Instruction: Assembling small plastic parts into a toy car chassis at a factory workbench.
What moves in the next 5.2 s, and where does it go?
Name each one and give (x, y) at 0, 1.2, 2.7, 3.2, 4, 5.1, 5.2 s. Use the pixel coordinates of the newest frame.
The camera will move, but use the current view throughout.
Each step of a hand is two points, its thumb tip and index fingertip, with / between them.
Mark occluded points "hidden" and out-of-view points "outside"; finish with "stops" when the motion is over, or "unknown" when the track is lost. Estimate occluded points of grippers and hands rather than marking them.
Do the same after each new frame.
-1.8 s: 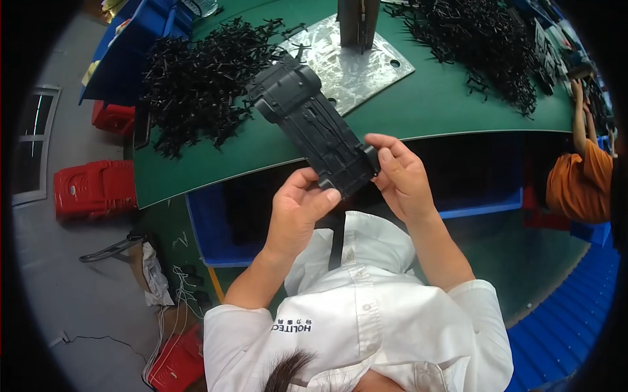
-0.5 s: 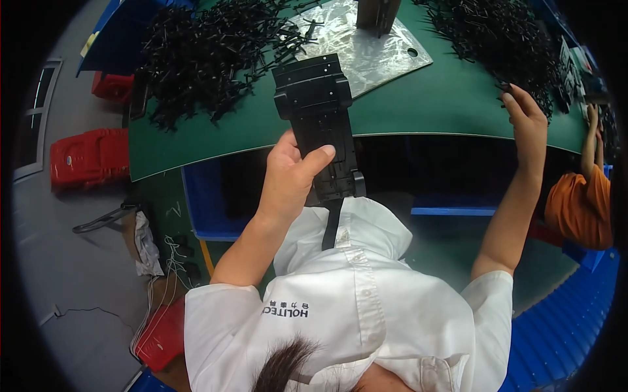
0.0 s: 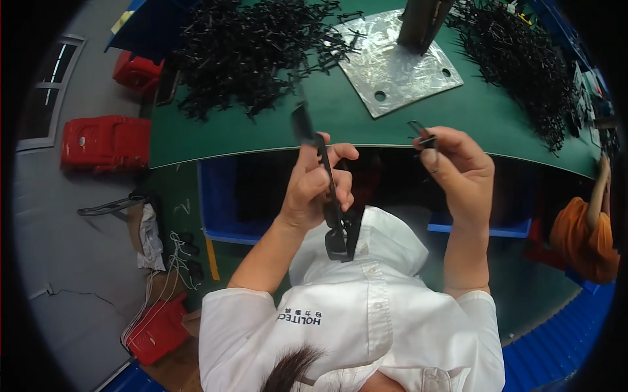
black plastic toy car chassis: (329, 184) (354, 191) (368, 189) (369, 189) (377, 190) stops
small black plastic axle piece: (424, 140) (383, 149) (386, 149) (387, 151) stops
left hand: (312, 173)/(333, 130) (335, 155)/(385, 166) (354, 168)/(389, 167) (357, 174)/(387, 166) (366, 183)/(386, 164) (370, 184)/(387, 154) (370, 184)/(387, 154)
right hand: (428, 155)/(427, 130) (406, 172)/(390, 162) (405, 169)/(395, 151) (405, 168)/(397, 153) (409, 170)/(398, 142) stops

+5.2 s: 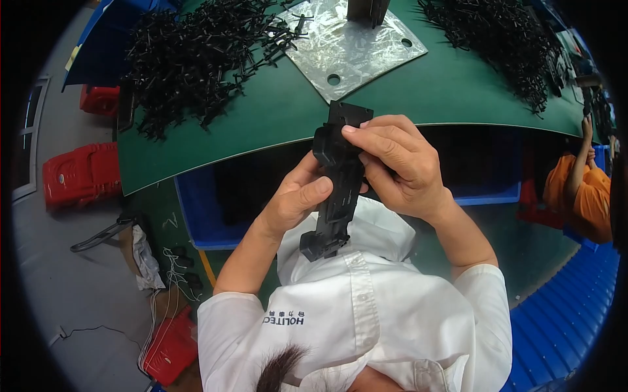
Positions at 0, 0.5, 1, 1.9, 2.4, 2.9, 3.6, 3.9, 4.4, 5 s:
black plastic toy car chassis: (341, 183) (345, 176) (343, 167) (338, 160) (337, 162) (338, 179) (338, 190) (338, 187) (344, 192) (343, 189)
small black plastic axle piece: (348, 143) hidden hidden hidden hidden (334, 133) (337, 136) (337, 136) (347, 143) (347, 140)
right hand: (376, 155)/(351, 131) (371, 161)/(347, 139) (370, 156)/(351, 125) (363, 168)/(350, 150) (362, 167)/(351, 150) (362, 142)/(353, 128) (362, 151)/(354, 135) (367, 151)/(351, 142) (363, 163)/(357, 153) (363, 166)/(357, 152)

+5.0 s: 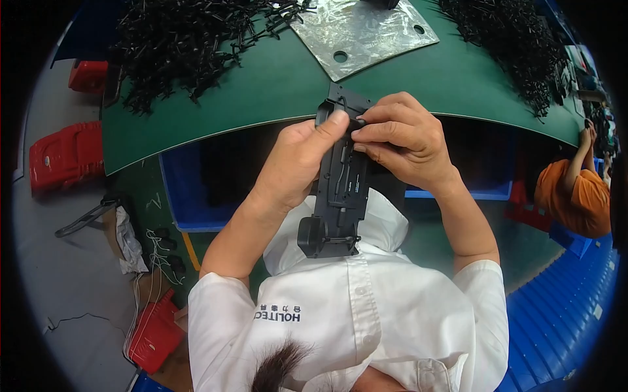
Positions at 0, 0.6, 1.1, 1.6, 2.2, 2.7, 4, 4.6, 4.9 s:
black plastic toy car chassis: (343, 172) (340, 177) (350, 178) (365, 170) (356, 177) (347, 192) (349, 207) (351, 200) (355, 205)
small black plastic axle piece: (351, 121) (345, 119) (350, 114) (355, 111) (351, 119) (350, 129) (354, 147) (350, 138) (351, 143)
left hand: (339, 111)/(356, 130) (331, 108)/(352, 124) (332, 104)/(355, 120) (329, 97)/(356, 117) (322, 101)/(352, 126) (325, 120)/(344, 140) (345, 148)/(353, 145) (343, 142)/(355, 139) (350, 146)/(360, 143)
right hand: (366, 149)/(362, 134) (371, 143)/(361, 131) (370, 137)/(366, 126) (380, 129)/(374, 125) (375, 135)/(368, 129) (372, 152)/(368, 146) (381, 167)/(372, 165) (378, 168)/(372, 157) (369, 170)/(365, 156)

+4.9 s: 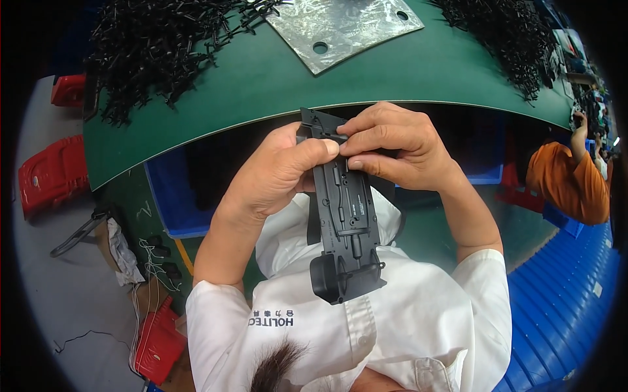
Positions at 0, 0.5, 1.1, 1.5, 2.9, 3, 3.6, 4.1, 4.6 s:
black plastic toy car chassis: (344, 203) (340, 204) (344, 207) (340, 209) (332, 186) (332, 185) (336, 179) stops
small black plastic axle piece: (336, 138) (336, 140) (336, 145) (336, 149) (335, 139) (334, 141) (335, 149) stops
left hand: (335, 142)/(345, 137) (336, 145)/(343, 136) (339, 149)/(345, 142) (342, 154)/(344, 143) (340, 152)/(335, 122) (338, 153)/(333, 124) (348, 158)/(331, 134) (347, 159)/(324, 137) (346, 158)/(323, 138)
right hand: (357, 165)/(352, 151) (355, 168)/(352, 151) (355, 176)/(349, 155) (355, 177)/(351, 160) (351, 160)/(332, 114) (350, 161)/(324, 118) (363, 163)/(334, 125) stops

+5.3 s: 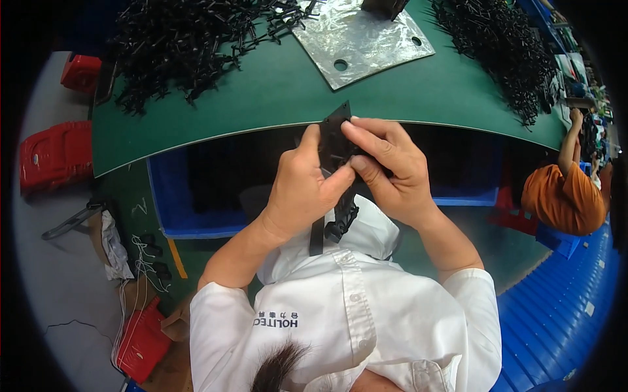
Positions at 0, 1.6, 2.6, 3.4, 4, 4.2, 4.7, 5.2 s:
black plastic toy car chassis: (341, 176) (397, 171) (371, 165) (389, 126) (396, 103) (395, 97) (397, 90) (398, 89)
left hand: (353, 162)/(340, 133) (386, 136)/(365, 98) (370, 112)/(379, 99) (371, 63)/(376, 63) (385, 45)/(388, 47) (386, 41)/(388, 41) (385, 35)/(386, 36) (387, 32)/(389, 34)
right hand: (357, 159)/(348, 128) (430, 137)/(412, 115) (424, 120)/(397, 114) (431, 76)/(405, 74) (431, 57)/(408, 58) (431, 52)/(409, 53) (436, 43)/(416, 46) (435, 43)/(416, 41)

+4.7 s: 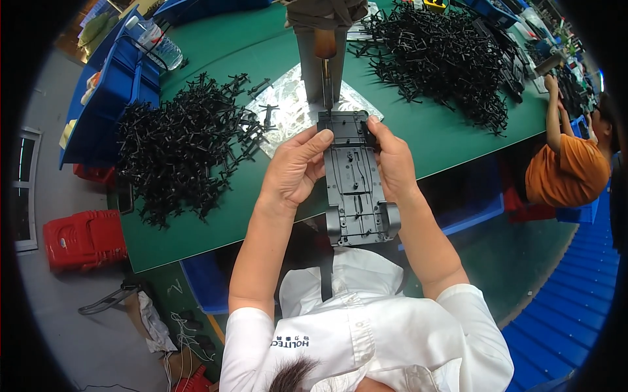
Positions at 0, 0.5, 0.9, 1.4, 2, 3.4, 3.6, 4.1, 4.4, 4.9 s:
black plastic toy car chassis: (353, 174) (353, 174) (352, 172) (352, 167) (352, 153) (331, 183) (329, 181) (328, 175) (327, 173) (328, 168)
left hand: (328, 132)/(332, 126) (328, 129)/(334, 125) (327, 128)/(333, 124) (321, 122)/(334, 125) (315, 109)/(333, 119) (295, 141)/(307, 138) (288, 136)/(303, 133) (288, 128)/(304, 128) (287, 126)/(302, 128) (288, 121)/(303, 126)
right hand: (375, 116)/(359, 125) (374, 116)/(359, 119) (375, 114)/(358, 121) (374, 110)/(360, 116) (372, 108)/(360, 114) (355, 122)/(330, 133) (350, 119)/(328, 130) (350, 115)/(329, 125) (349, 114)/(329, 122) (348, 112)/(331, 120)

